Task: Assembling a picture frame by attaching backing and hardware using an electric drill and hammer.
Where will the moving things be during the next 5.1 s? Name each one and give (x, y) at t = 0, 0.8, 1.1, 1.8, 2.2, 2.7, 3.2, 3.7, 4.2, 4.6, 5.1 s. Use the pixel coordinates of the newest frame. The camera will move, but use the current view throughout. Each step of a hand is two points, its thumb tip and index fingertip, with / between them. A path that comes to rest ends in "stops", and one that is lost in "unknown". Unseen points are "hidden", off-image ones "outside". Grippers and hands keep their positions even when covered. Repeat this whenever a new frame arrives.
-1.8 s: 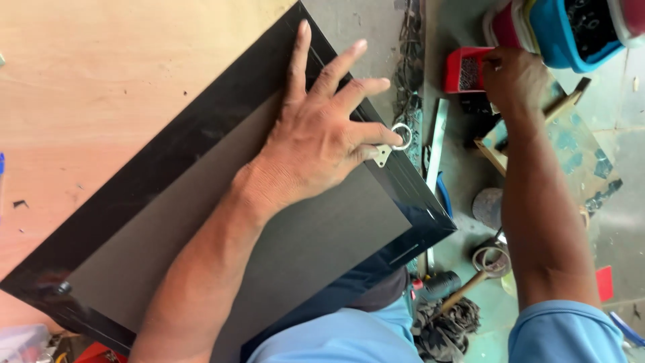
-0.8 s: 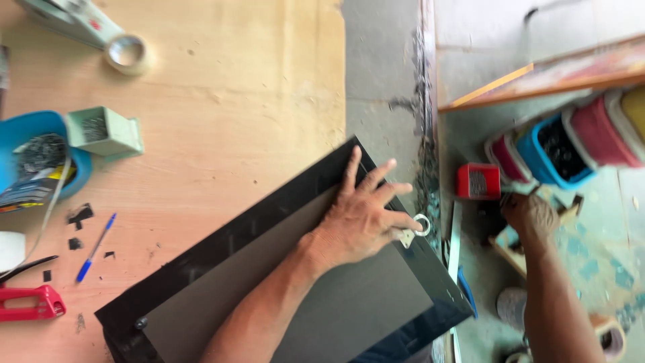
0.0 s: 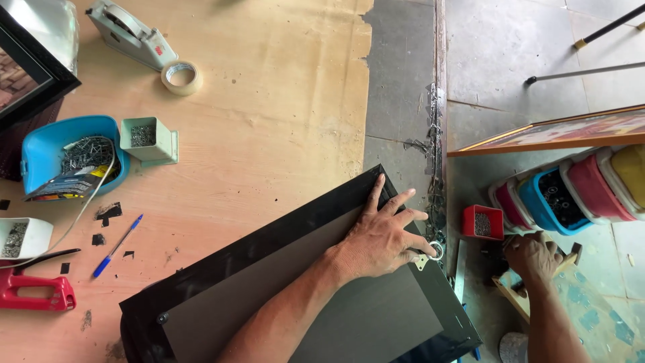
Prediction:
small screw: hidden hidden hidden hidden hidden hidden hidden hidden hidden (453, 263) (418, 261)
left hand: (416, 263)/(429, 258) (415, 267)/(428, 260) (414, 263)/(431, 257) (408, 247)/(418, 240) (409, 248)/(423, 245) (406, 252)/(424, 249) (409, 254)/(425, 250) (409, 253)/(425, 250) (410, 249)/(424, 247) (410, 245)/(422, 241) (411, 246)/(417, 241)
right hand: (513, 250)/(515, 249) (514, 247)/(514, 246) (527, 247)/(527, 248) (506, 237)/(511, 236) (509, 241)/(515, 240) (510, 249)/(514, 243) (511, 255)/(512, 242) (518, 247)/(518, 245) (499, 242)/(502, 242) (473, 261)/(473, 256) (422, 264)/(427, 260)

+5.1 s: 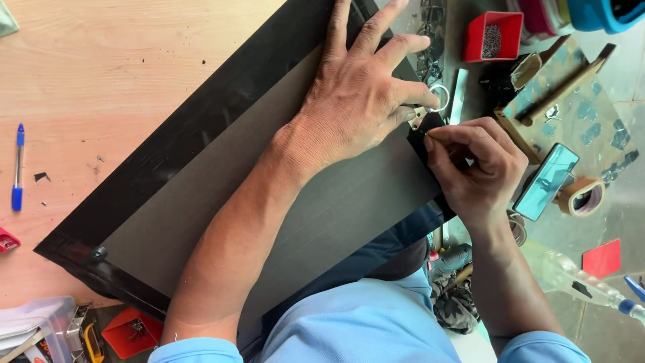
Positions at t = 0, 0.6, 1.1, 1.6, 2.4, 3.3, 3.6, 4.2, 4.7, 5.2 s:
wooden-handled hammer: (569, 86) (569, 86) (569, 86) (569, 86) (569, 86) (569, 86) (569, 86) (569, 86) (569, 86) (592, 69)
small screw: (424, 134) (407, 121) (406, 123) (414, 127) stops
left hand: (415, 112)/(427, 105) (416, 108)/(424, 103) (413, 109)/(425, 100) (407, 111)/(423, 105) (411, 109)/(425, 99) (404, 113)/(418, 102) (407, 112)/(418, 102) (399, 115)/(414, 108) (404, 114)/(422, 113) (403, 121)/(415, 114)
right hand: (429, 137)/(437, 131) (415, 129)/(421, 124) (411, 129)/(422, 126) (487, 148)/(490, 144) (423, 247)/(425, 231) (398, 182)/(394, 176) (444, 201)/(451, 179) (391, 163)/(391, 147) (495, 104)/(508, 85) (582, 76)/(602, 76)

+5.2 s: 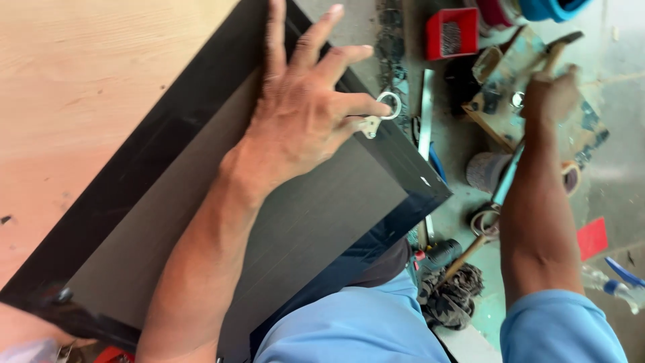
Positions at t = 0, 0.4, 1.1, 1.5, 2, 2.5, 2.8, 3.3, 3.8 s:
wooden-handled hammer: (551, 64) (537, 125) (344, 161) (479, 151) (519, 86) (476, 111) stops
teal and black cordless drill: (438, 255) (438, 255) (438, 255) (438, 255) (438, 255) (438, 255) (431, 252) (501, 223) (494, 206)
left hand: (366, 122)/(376, 116) (367, 116)/(378, 112) (357, 111)/(373, 103) (359, 122)/(374, 115) (355, 119)/(366, 108) (341, 118)/(355, 101) (358, 120)/(367, 111) (364, 120)/(375, 112) (370, 118)/(380, 112)
right hand: (543, 70)/(561, 70) (533, 124)/(549, 104) (464, 195)/(459, 172) (508, 189)/(521, 177) (496, 119)/(523, 103) (439, 265)/(418, 240) (422, 272)/(412, 247) (490, 237)/(492, 218) (507, 227)/(520, 184)

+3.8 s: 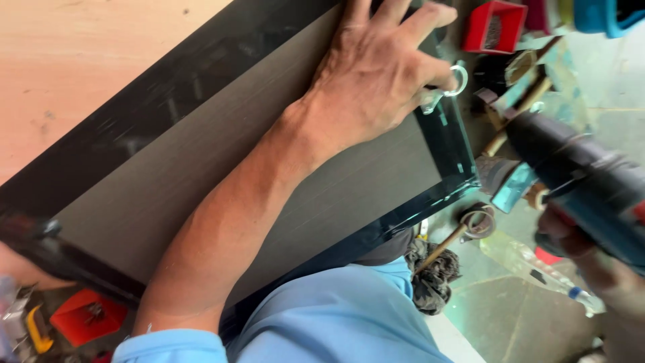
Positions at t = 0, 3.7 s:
left hand: (430, 91)/(444, 86) (425, 68)/(442, 68)

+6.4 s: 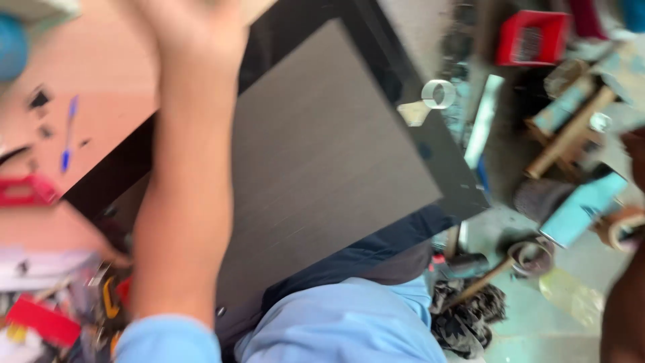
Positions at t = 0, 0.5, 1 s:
left hand: outside outside/(42, 64) unknown

